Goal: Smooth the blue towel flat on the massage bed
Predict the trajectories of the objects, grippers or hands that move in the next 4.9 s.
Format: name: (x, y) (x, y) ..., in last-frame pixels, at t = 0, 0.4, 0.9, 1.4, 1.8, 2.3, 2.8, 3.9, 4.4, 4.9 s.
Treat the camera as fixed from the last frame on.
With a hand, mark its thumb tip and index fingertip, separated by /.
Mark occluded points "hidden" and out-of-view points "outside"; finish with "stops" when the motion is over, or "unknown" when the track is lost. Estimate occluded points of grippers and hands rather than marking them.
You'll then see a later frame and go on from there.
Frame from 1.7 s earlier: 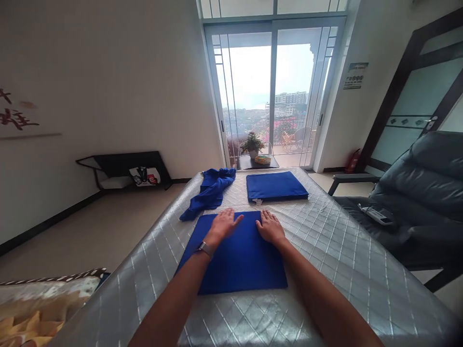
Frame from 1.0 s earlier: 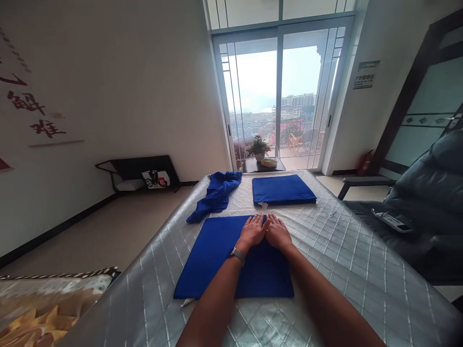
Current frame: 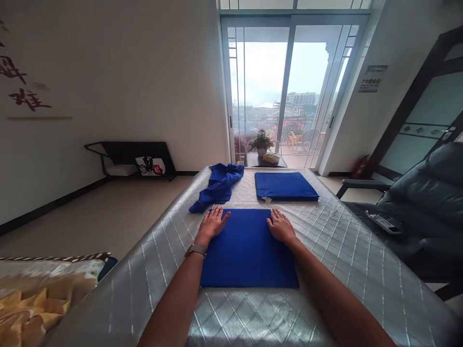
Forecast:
left hand: (229, 214)/(222, 208) (227, 214)/(218, 207) (227, 214)/(219, 207) (227, 214)/(218, 208) (224, 212)/(217, 205) (274, 235)/(268, 223) (248, 222)/(241, 214) (220, 226)/(215, 217) (220, 225)/(214, 214) (278, 245)/(277, 230)
right hand: (267, 219)/(271, 210) (267, 218)/(272, 210) (267, 219)/(272, 210) (266, 229)/(273, 219) (266, 229)/(272, 218) (267, 231)/(272, 219) (266, 229)/(272, 218) (265, 237)/(271, 224) (261, 241)/(272, 228) (268, 251)/(269, 229)

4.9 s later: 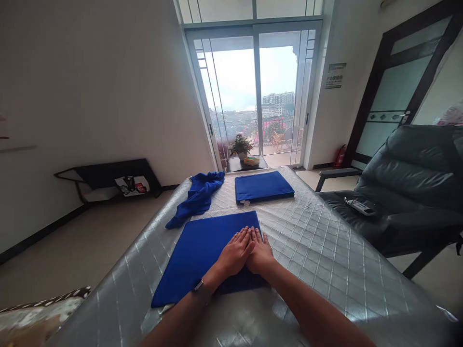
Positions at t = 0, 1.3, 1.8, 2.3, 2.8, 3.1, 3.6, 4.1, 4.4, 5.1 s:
left hand: (253, 246)/(254, 231) (201, 261)/(196, 245) (204, 261)/(202, 243) (246, 267)/(246, 245) (189, 282)/(185, 259) (185, 286)/(178, 263) (217, 272)/(217, 251) (247, 273)/(246, 249) (214, 281)/(213, 256) (187, 290)/(180, 265)
right hand: (245, 254)/(247, 232) (239, 253)/(251, 236) (239, 262)/(250, 241) (242, 265)/(249, 242) (239, 262)/(250, 241) (231, 277)/(247, 249) (232, 277)/(247, 250) (236, 280)/(245, 251) (232, 277)/(246, 250) (232, 263)/(245, 241)

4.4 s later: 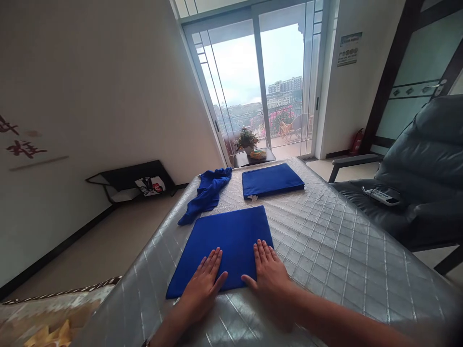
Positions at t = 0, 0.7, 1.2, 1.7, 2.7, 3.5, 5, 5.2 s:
left hand: (224, 275)/(222, 251) (199, 283)/(192, 260) (200, 283)/(190, 260) (261, 250)/(259, 231) (207, 254)/(201, 239) unknown
right hand: (241, 272)/(255, 245) (240, 259)/(253, 237) (242, 252)/(254, 232) (249, 253)/(251, 234) (244, 251)/(254, 232) (241, 234)/(252, 220) (247, 230)/(256, 216) (247, 230)/(256, 216)

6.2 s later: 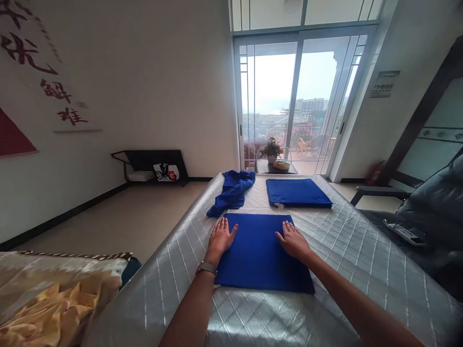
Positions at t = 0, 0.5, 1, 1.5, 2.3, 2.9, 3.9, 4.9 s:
left hand: (236, 224)/(225, 219) (237, 226)/(224, 219) (245, 220)/(240, 215) (283, 205)/(285, 202) (264, 217)/(262, 211) (241, 215)/(237, 209) unknown
right hand: (276, 232)/(284, 222) (271, 216)/(278, 209) (272, 216)/(277, 210) (275, 218)/(277, 210) (273, 218)/(276, 210) (273, 217)/(276, 210) (272, 217)/(277, 210) (279, 221)/(283, 213)

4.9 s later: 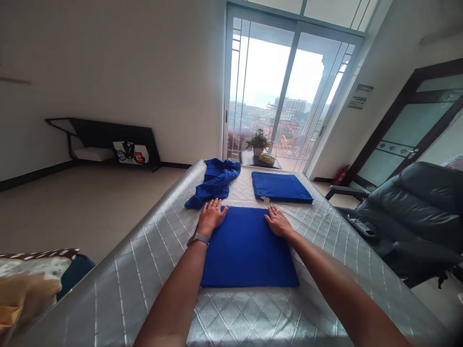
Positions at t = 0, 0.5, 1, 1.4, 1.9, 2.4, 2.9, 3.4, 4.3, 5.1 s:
left hand: (227, 207)/(222, 200) (227, 205)/(222, 200) (273, 227)/(268, 214) (274, 221)/(265, 213) (274, 218)/(265, 210) (230, 213)/(223, 204) (229, 212)/(222, 204) (229, 212)/(222, 204) (245, 214)/(241, 206) (270, 237)/(265, 223)
right hand: (265, 215)/(269, 207) (265, 215)/(269, 207) (266, 216)/(268, 207) (265, 216)/(268, 207) (265, 216)/(268, 207) (265, 215)/(268, 207) (265, 215)/(269, 207) (268, 217)/(269, 207) (265, 229)/(270, 219) (266, 230)/(270, 219)

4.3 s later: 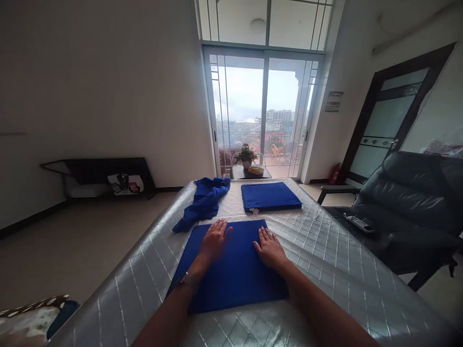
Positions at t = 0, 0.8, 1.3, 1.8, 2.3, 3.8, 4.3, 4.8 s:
left hand: (232, 229)/(229, 222) (259, 249)/(254, 234) (230, 235)/(224, 227) (211, 231)/(203, 225) (212, 231)/(202, 224) (260, 257)/(254, 243) (228, 269)/(221, 252) (207, 282)/(199, 260)
right hand: (254, 241)/(260, 229) (255, 242)/(259, 230) (255, 241)/(259, 230) (255, 241)/(260, 230) (255, 247)/(260, 233) (255, 267)/(255, 244) unknown

